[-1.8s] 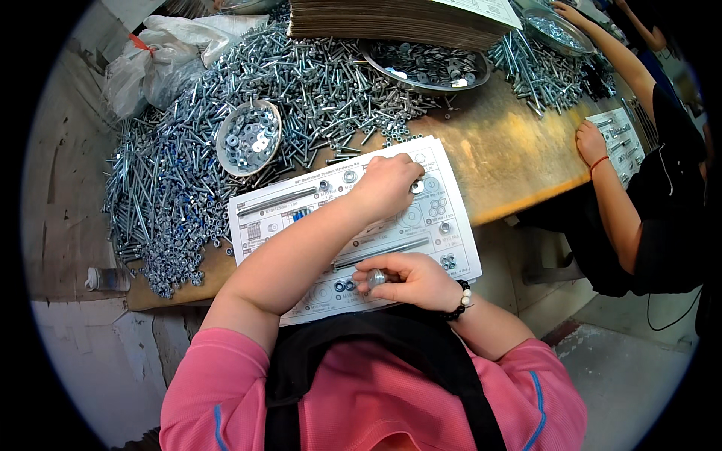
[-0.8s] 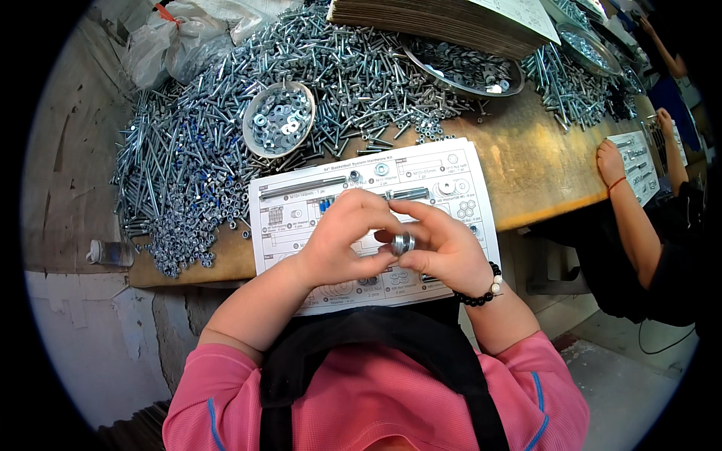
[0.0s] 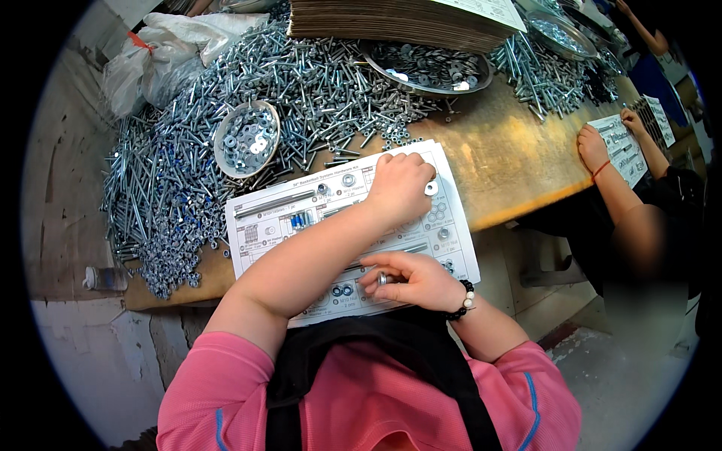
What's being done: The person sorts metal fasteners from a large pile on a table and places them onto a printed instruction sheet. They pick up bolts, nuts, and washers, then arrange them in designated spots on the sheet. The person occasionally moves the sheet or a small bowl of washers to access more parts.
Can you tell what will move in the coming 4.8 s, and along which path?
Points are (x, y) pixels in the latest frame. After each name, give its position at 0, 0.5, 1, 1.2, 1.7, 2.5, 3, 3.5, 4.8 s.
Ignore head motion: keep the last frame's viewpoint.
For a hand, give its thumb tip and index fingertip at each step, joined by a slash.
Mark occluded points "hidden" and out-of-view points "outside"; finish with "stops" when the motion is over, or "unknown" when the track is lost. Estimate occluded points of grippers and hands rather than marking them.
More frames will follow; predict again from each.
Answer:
printed sheet filled with fasteners: (352, 231) (352, 231) (350, 239) (351, 240) (351, 240) (414, 221) (488, 207) (527, 196) (542, 183)
left hand: (421, 196)/(426, 180) (254, 228)/(249, 209) (236, 263)/(235, 246) (232, 261)/(234, 245) (229, 258)/(233, 245) (289, 234)/(298, 214) (406, 217)/(415, 196) (410, 239)/(416, 210) (343, 164)/(349, 146)
right hand: (376, 292)/(360, 260) (458, 74)/(462, 58) (465, 186)/(463, 168) (487, 243)/(487, 225) (483, 249)/(478, 234) (541, 231)/(537, 220) (568, 241)/(559, 224) (573, 229)/(563, 213) (401, 110)/(398, 107)

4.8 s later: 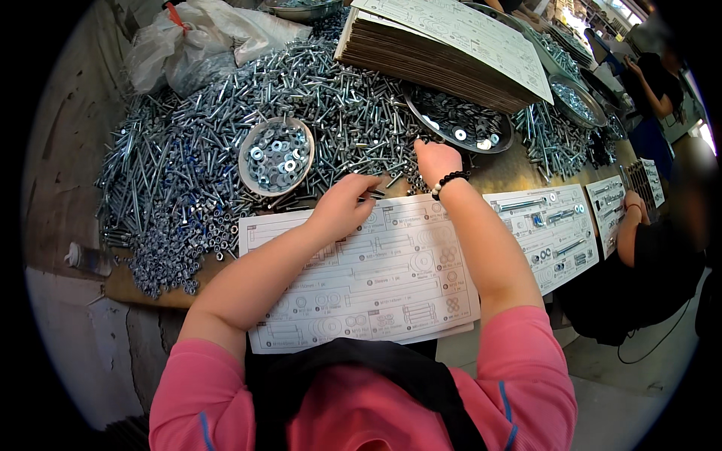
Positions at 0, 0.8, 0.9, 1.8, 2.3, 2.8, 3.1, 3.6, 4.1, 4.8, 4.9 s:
pair of steel bolts: hidden (390, 171) (388, 170) (386, 273) (422, 312) (419, 311) (421, 311) (424, 311) (420, 316) stops
pair of steel bolts: hidden (427, 161) (432, 162) (464, 258) (450, 300) (425, 305) (423, 304) (425, 304) (419, 309) stops
left hand: (369, 200)/(376, 183) (387, 177)/(389, 171) (387, 174)/(387, 167) (382, 276)/(383, 266) (409, 315)/(413, 304) (410, 317)/(417, 298) (413, 321)/(419, 300) (414, 322)/(419, 301) (377, 264)/(380, 235) (355, 186)/(360, 183) (354, 186)/(358, 183)
right hand: (425, 154)/(422, 151) (433, 167)/(430, 162) (433, 168)/(432, 163) (460, 262)/(458, 256) (447, 306)/(449, 298) (431, 318)/(430, 311) (463, 305)/(447, 280) (472, 306)/(452, 282) (462, 243)/(456, 229) (443, 170)/(441, 168) (454, 173)/(452, 171)

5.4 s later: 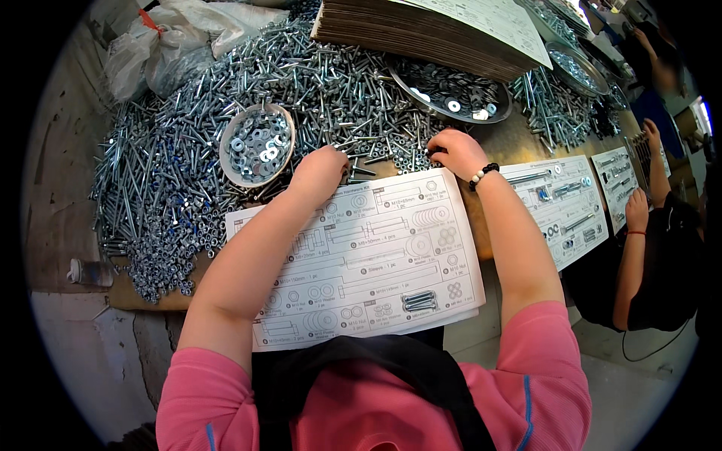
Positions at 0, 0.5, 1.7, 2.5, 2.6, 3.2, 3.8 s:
few small hex nuts: (430, 154) (428, 151) (457, 289) (454, 289) (454, 289) hidden hidden
left hand: (341, 170)/(343, 170) (334, 170)/(339, 163) (437, 264)/(440, 258) (416, 289)/(419, 268) (407, 292)/(410, 270) (405, 311)/(411, 290) (214, 279)/(200, 262)
right hand: (434, 157)/(432, 150) (431, 152)/(430, 148) (465, 296)/(467, 286) (462, 298)/(465, 282) (460, 299)/(464, 282) (441, 303)/(440, 285) (283, 268)/(278, 261)

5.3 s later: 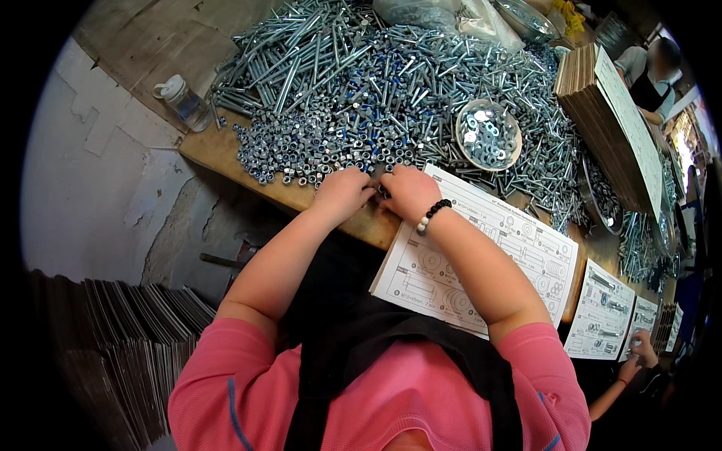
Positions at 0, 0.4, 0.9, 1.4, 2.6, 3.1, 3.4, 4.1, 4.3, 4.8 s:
hex lock nut: hidden hidden (381, 191) (523, 223) (510, 221) stops
hex lock nut: hidden hidden (365, 195) (363, 187) (450, 266) stops
left hand: (367, 193)/(364, 188) (333, 178)/(335, 169) (365, 207)/(365, 181) (359, 196)/(365, 179) (439, 270)/(446, 257) (473, 309)/(483, 294) (462, 185)/(468, 170) (475, 131)/(477, 125) (474, 126)/(474, 119) (475, 126)/(473, 116)
right hand: (388, 198)/(391, 190) (390, 199)/(387, 197) (391, 198)/(390, 191) (518, 227)/(520, 220) (548, 302)/(556, 291) (545, 298)/(552, 289) (531, 244)/(534, 237) (489, 144)/(485, 141) (484, 148)/(485, 144) (496, 142)/(496, 138)

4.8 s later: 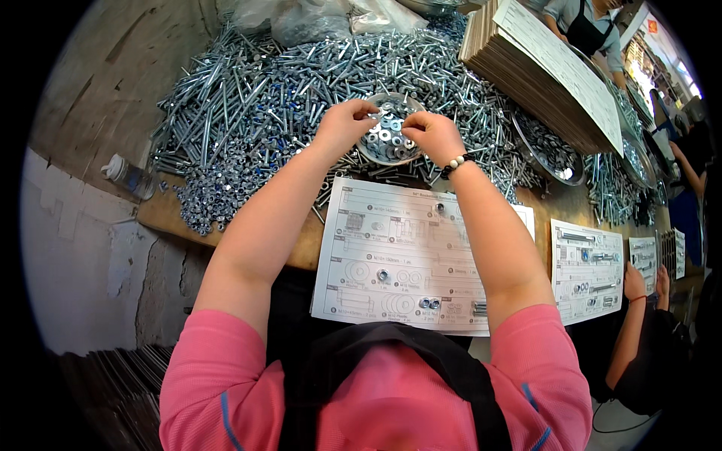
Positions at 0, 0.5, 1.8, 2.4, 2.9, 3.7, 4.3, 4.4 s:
pair of small washers: (375, 116) (382, 187) (407, 274) stops
small flat washer: (402, 126) (467, 202) (464, 211) stops
short bolts with blue threads: hidden hidden hidden hidden hidden (309, 163) (373, 173) (403, 186)
left hand: (375, 123)/(373, 113) (378, 192)/(377, 184) (386, 280)/(398, 274) (321, 216)/(321, 201) (298, 185)/(291, 163) (291, 186)/(292, 176) (287, 178)/(293, 172) (288, 178)/(293, 170)
right hand: (403, 131)/(404, 127) (466, 206)/(468, 201) (431, 283)/(417, 278) (414, 242)/(402, 236) (326, 162)/(320, 156) (319, 162)/(316, 160) (380, 178)/(374, 167) (408, 190)/(403, 177)

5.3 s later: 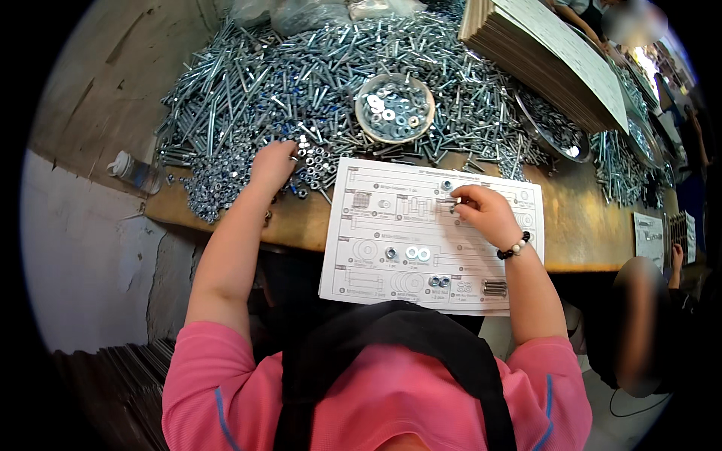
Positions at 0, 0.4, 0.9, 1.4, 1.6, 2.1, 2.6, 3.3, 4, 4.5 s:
short bolts with blue threads: (453, 202) (432, 194) (430, 211) (426, 209) (426, 209) (424, 209) (428, 209) (413, 207) (409, 207) (423, 208)
short bolts with blue threads: (293, 157) (293, 155) hidden hidden hidden (399, 214) (405, 213) (392, 205) (395, 205) (414, 207)
left hand: (292, 159)/(290, 154) (291, 161)/(289, 154) (291, 163)/(295, 155) (345, 161)/(350, 154) (398, 216)/(413, 210) (391, 210)/(402, 197) (404, 221)/(408, 206) (383, 200)/(394, 190) (393, 216)/(398, 194) (414, 218)/(419, 197)
right hand: (458, 210)/(453, 198) (430, 199)/(430, 191) (427, 222)/(427, 204) (425, 199)/(426, 188) (431, 193)/(430, 183) (430, 206)/(422, 199) (436, 193)/(436, 193) (412, 194)/(413, 193) (411, 223)/(421, 212) (431, 224)/(433, 215)

